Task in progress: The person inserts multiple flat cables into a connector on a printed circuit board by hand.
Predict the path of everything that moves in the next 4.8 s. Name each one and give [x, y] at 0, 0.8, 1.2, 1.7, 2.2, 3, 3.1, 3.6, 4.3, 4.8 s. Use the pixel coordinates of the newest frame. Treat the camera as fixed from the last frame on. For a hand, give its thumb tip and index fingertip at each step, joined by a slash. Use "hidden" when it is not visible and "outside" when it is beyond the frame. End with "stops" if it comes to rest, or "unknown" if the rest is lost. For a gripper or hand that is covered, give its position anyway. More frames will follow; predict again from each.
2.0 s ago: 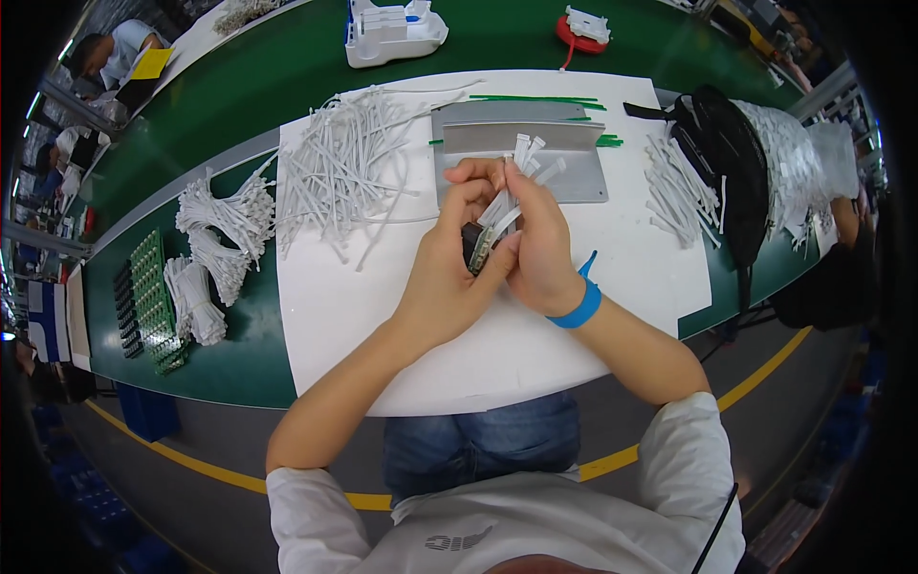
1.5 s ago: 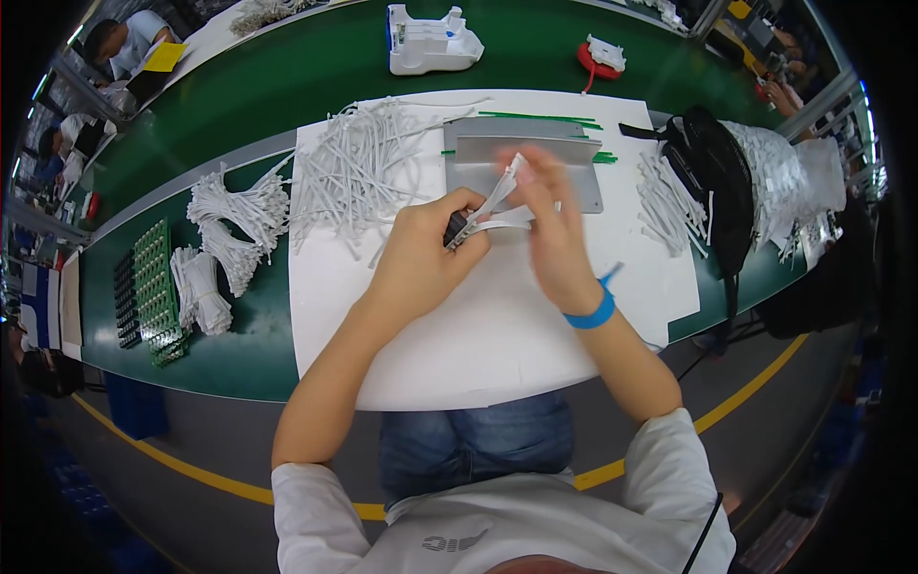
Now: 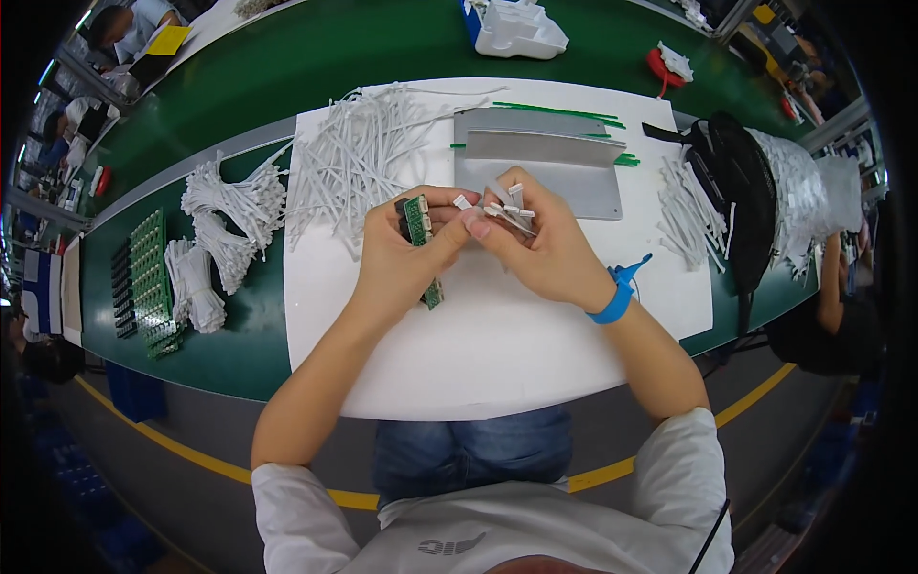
green circuit board strip with connectors: [423, 250] [447, 261] [456, 262] [467, 270] [467, 267] [453, 248] [462, 254] [468, 252] [474, 253] [473, 259]
handful of white flat cables: [502, 210] [518, 210] [523, 210] [530, 209] [528, 207] [517, 216] [523, 215] [523, 211] [525, 216] [531, 221]
left hand: [472, 218]/[469, 207] [447, 207]/[462, 212] [448, 216]/[458, 211] [455, 225]/[466, 216] [454, 222]/[467, 216] [433, 198]/[445, 195] [440, 203]/[452, 200] [447, 211]/[458, 204] [450, 219]/[459, 207] [455, 226]/[464, 213]
right hand: [473, 224]/[492, 216] [484, 223]/[482, 222] [486, 227]/[488, 223] [489, 227]/[494, 221] [490, 225]/[488, 220] [487, 218]/[481, 205] [485, 225]/[481, 214] [484, 222]/[485, 219] [487, 225]/[484, 220] [493, 234]/[491, 229]

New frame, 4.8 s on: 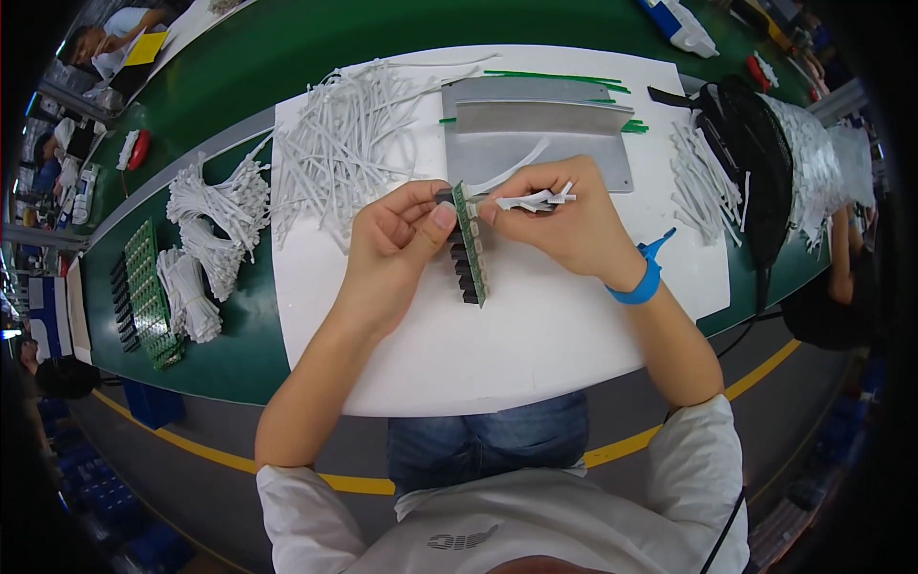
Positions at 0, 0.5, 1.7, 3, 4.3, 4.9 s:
green circuit board strip with connectors: [470, 244] [468, 251] [471, 250] [398, 195] [454, 223] [460, 221]
handful of white flat cables: [532, 199] [533, 195] [531, 195] [562, 135] [499, 227] [519, 190]
left hand: [448, 210]/[458, 194] [448, 213]/[461, 197] [449, 208]/[464, 202] [370, 161]/[367, 151] [440, 190]/[444, 173] [457, 203]/[445, 167]
right hand: [491, 216]/[488, 211] [486, 216]/[489, 215] [487, 221]/[496, 217] [529, 140]/[521, 152] [516, 225]/[488, 206] [490, 204]/[494, 204]

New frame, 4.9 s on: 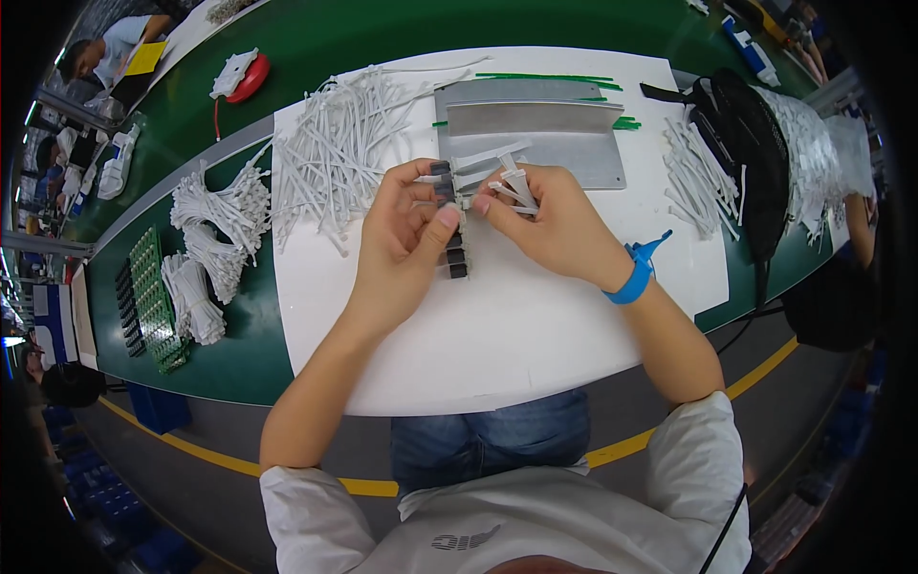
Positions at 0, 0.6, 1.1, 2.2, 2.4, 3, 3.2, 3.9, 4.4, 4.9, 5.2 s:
green circuit board strip with connectors: [455, 221] [458, 224] [464, 226] [468, 230] [467, 230] [468, 230] [469, 230] [466, 237] [399, 195] [435, 202] [450, 204]
handful of white flat cables: [512, 189] [523, 188] [528, 183] [531, 182] [531, 182] [532, 181] [532, 182] [527, 184] [527, 147] [484, 176] [508, 183]
left hand: [451, 203]/[439, 169] [452, 204]/[454, 183] [452, 208]/[457, 189] [456, 210]/[463, 192] [455, 210]/[462, 193] [454, 212]/[462, 192] [456, 213]/[462, 193] [450, 215]/[463, 196] [379, 177]/[383, 159] [408, 184]/[411, 162] [432, 197]/[429, 162]
right hand: [484, 204]/[488, 204] [489, 210]/[489, 210] [489, 212]/[491, 211] [492, 215]/[495, 215] [493, 215]/[495, 216] [494, 214]/[496, 217] [494, 214]/[496, 216] [489, 218]/[492, 222] [506, 169]/[511, 174] [478, 201]/[473, 206] [476, 209]/[468, 205]

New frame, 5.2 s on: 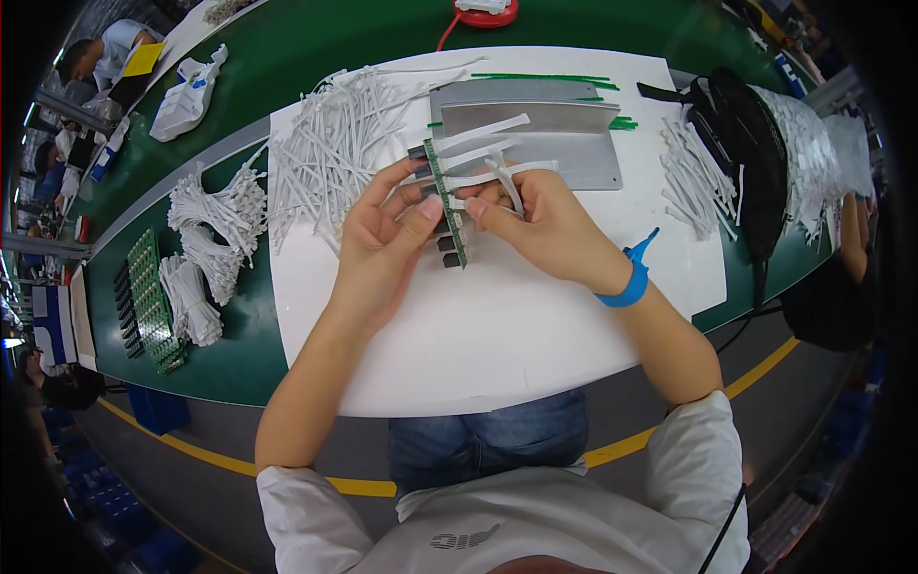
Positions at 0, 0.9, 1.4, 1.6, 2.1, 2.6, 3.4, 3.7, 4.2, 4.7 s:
green circuit board strip with connectors: [445, 205] [449, 213] [451, 212] [454, 215] [451, 215] [451, 222] [375, 170] [426, 197] [445, 180] [436, 182]
handful of white flat cables: [502, 184] [507, 201] [515, 197] [513, 198] [515, 198] [524, 199] [489, 167] [492, 193] [482, 172] [489, 202]
left hand: [426, 198]/[424, 163] [441, 208]/[444, 189] [439, 208]/[447, 189] [442, 212]/[449, 194] [437, 215]/[443, 193] [435, 220]/[447, 196] [359, 168]/[365, 155] [405, 189]/[412, 176] [444, 212]/[430, 163] [432, 197]/[417, 157]
right hand: [471, 210]/[462, 206] [475, 220]/[483, 217] [477, 218]/[487, 219] [478, 218]/[492, 221] [475, 217]/[490, 222] [478, 221]/[484, 220] [484, 194]/[500, 180] [473, 206]/[472, 219] [480, 189]/[475, 211] [465, 217]/[476, 217]

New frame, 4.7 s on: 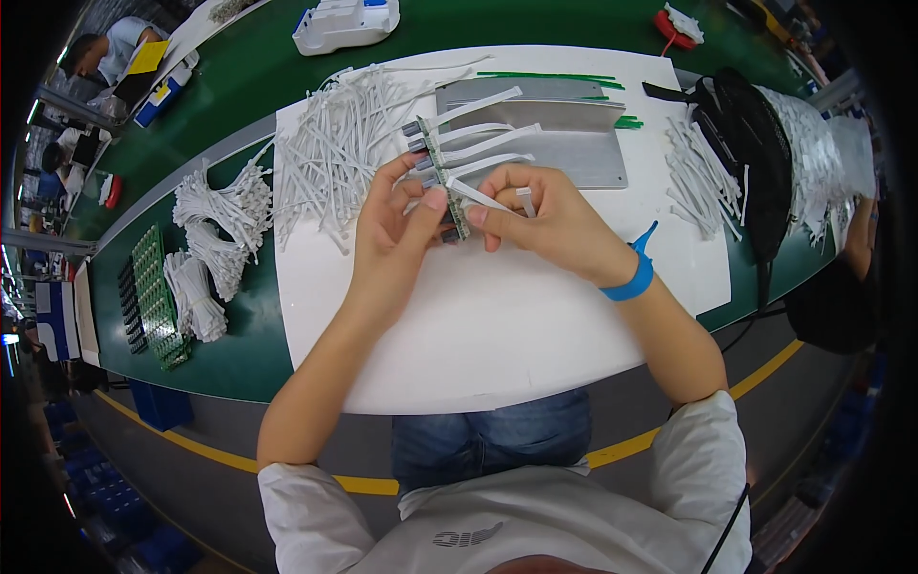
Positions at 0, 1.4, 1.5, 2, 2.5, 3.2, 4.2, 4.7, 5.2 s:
green circuit board strip with connectors: [442, 179] [455, 192] [452, 189] [454, 190] [455, 190] [456, 193] [455, 200] [385, 156] [396, 161]
handful of white flat cables: [495, 199] [518, 186] [518, 186] [520, 188] [519, 189] [521, 188] [517, 196] [526, 155] [509, 207]
left hand: [438, 194]/[423, 155] [447, 211]/[453, 191] [446, 207]/[452, 190] [450, 210]/[452, 191] [452, 213]/[454, 197] [452, 214]/[459, 198] [451, 220]/[462, 203] [384, 177]/[392, 159] [392, 179]/[398, 161]
right hand: [471, 214]/[482, 215] [487, 211]/[481, 196] [488, 212]/[483, 200] [490, 217]/[485, 209] [486, 223]/[484, 202] [491, 219]/[491, 210] [490, 225]/[482, 197] [506, 161]/[508, 187] [482, 203]/[472, 219]

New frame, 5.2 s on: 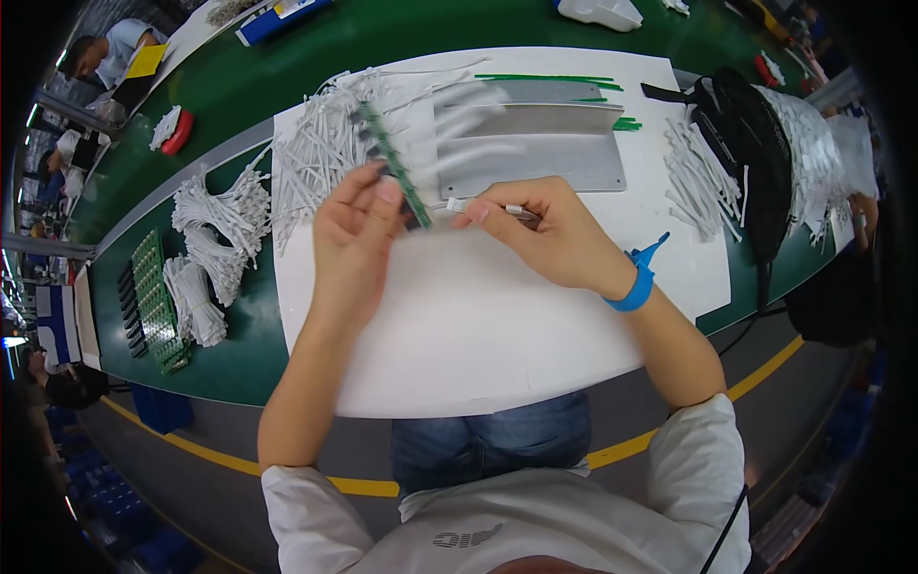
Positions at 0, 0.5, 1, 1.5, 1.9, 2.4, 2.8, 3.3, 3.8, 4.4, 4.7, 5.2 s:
green circuit board strip with connectors: [393, 165] [425, 178] [427, 181] [440, 176] [437, 175] [443, 177] [443, 179] [450, 176] [452, 180] [445, 181] [340, 149] [396, 158]
handful of white flat cables: [508, 211] [510, 198] [513, 200] [507, 200] [509, 199] [515, 198] [517, 197] [519, 201] [525, 202] [521, 206] [490, 193] [470, 203]
left hand: [389, 184]/[395, 165] [418, 194]/[423, 176] [424, 197]/[428, 173] [441, 211]/[432, 167] [436, 210]/[434, 181] [448, 213]/[448, 186] [448, 215]/[450, 188] [454, 215]/[453, 188] [457, 221]/[458, 194] [447, 217]/[451, 193] [357, 178]/[358, 156] [407, 193]/[406, 167]
right hand: [480, 207]/[470, 223] [479, 212]/[474, 212] [477, 221]/[473, 202] [478, 217]/[482, 208] [480, 210]/[478, 199] [481, 216]/[480, 200] [487, 212]/[485, 198] [487, 219]/[488, 205] [487, 223]/[494, 202] [478, 226]/[478, 201] [496, 200]/[490, 196] [484, 213]/[478, 215]

